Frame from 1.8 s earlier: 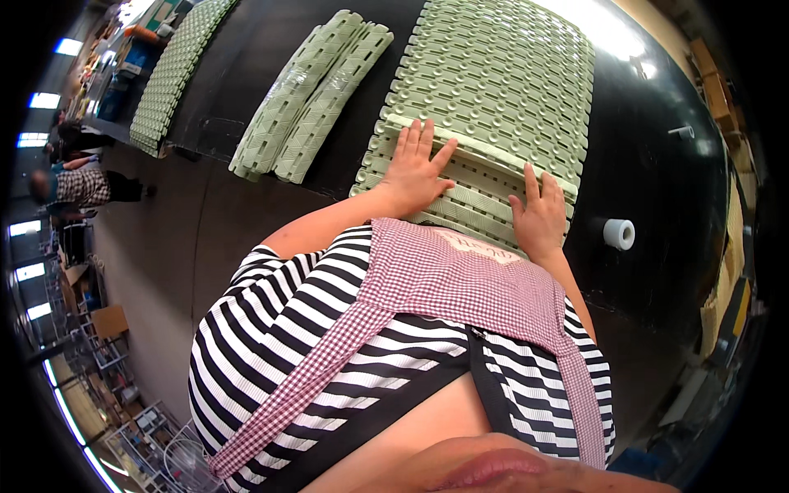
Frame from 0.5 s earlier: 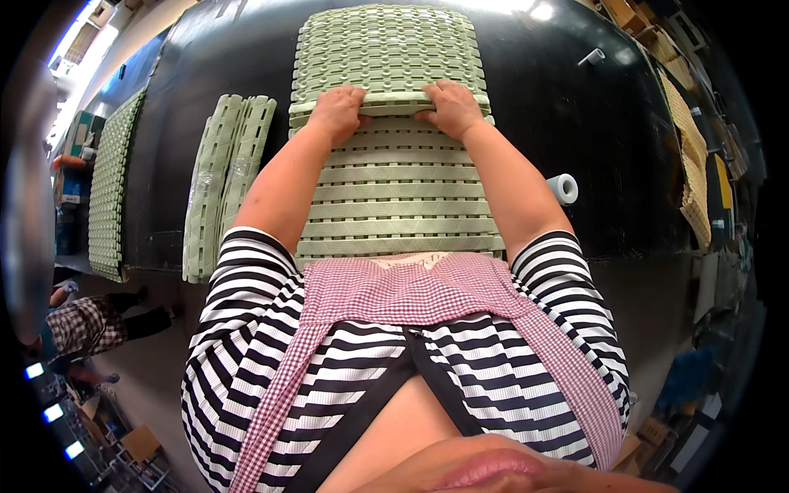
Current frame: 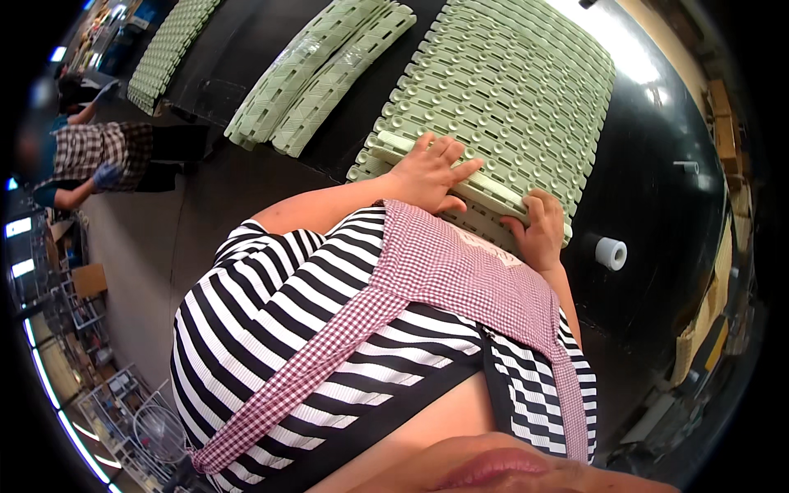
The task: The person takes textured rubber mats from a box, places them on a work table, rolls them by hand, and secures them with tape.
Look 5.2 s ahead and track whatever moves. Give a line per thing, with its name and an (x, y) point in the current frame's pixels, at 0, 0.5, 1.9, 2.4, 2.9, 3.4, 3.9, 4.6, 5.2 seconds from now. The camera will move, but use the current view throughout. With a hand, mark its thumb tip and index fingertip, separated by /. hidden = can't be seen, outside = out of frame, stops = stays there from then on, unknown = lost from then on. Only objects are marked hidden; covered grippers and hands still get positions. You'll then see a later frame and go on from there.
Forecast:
green textured rubber mat: (493, 129) (496, 98) (467, 144) (482, 156) (485, 163) (495, 150) (504, 152) (496, 150) (489, 163)
roll of clear tape: (610, 253) (610, 253) (610, 253) (610, 253) (610, 253) (610, 253) (607, 250) (521, 145) (484, 223)
left hand: (461, 199)/(477, 162) (503, 98)/(501, 93) (488, 196)/(504, 163) (404, 138)/(396, 112) (397, 143)/(393, 117) (481, 178)/(515, 154) (474, 171)/(513, 150) (513, 151)/(522, 127) (485, 145)/(482, 129)
right hand: (507, 218)/(526, 200) (522, 173)/(532, 148) (525, 191)/(526, 168) (552, 217)/(570, 207) (548, 212)/(571, 205) (613, 193)/(625, 190) (611, 246)/(611, 240) (513, 136)/(510, 134) (477, 198)/(523, 152)

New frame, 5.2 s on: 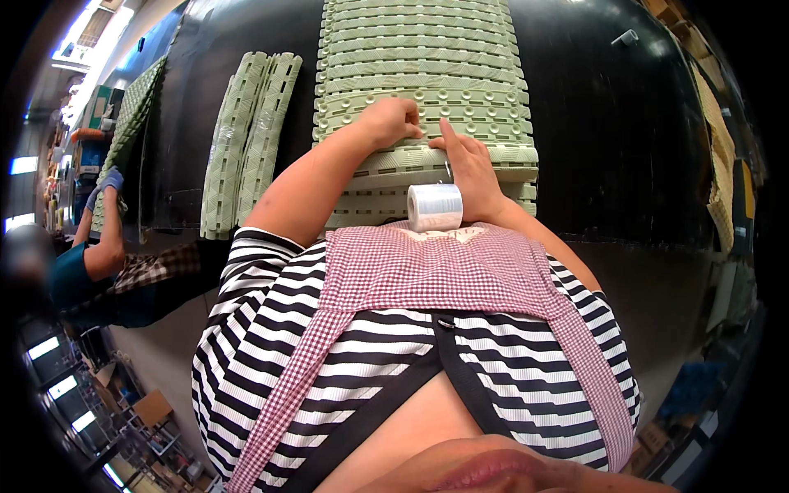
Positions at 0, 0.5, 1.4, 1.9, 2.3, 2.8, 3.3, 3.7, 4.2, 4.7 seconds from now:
green textured rubber mat: (425, 148) (416, 122) (408, 36) (413, 105) (402, 58) (392, 18) (386, 10) (207, 82) (202, 146) (201, 161)
roll of clear tape: (434, 207) (425, 97) (405, 15) (425, 165) (408, 82) (399, 25) (436, 105) (597, 195) (587, 176) (592, 190)
green textured rubber mat: (422, 71) (422, 71) (422, 71) (422, 71) (422, 71) (422, 71) (422, 71) (422, 71) (422, 71) (422, 98)
left hand: (417, 133)/(408, 120) (392, 159)/(396, 121) (388, 61)/(388, 24) (395, 122)/(390, 97) (369, 50)/(366, 47) (385, 42)/(378, 11) (398, 24)/(386, 7) (228, 89)/(201, 88) (207, 166)/(196, 154) (347, 190)/(329, 171)
right hand: (428, 185)/(444, 122) (419, 99)/(415, 83) (406, 13)/(402, 13) (425, 167)/(414, 137) (410, 84)/(401, 64) (396, 32)/(390, 19) (445, 104)/(432, 98) (604, 198)/(599, 196) (598, 183)/(609, 178) (497, 227)/(509, 189)

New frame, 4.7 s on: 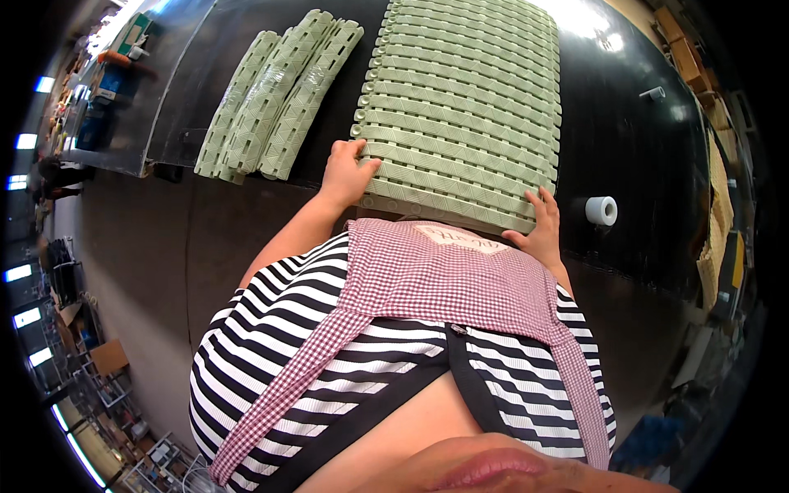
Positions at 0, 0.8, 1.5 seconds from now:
green textured rubber mat: (466, 96) (469, 90) outside
left hand: (376, 164)/(361, 143) (374, 81)/(394, 72) unknown
right hand: (510, 230)/(529, 196) (562, 160)/(552, 156) unknown

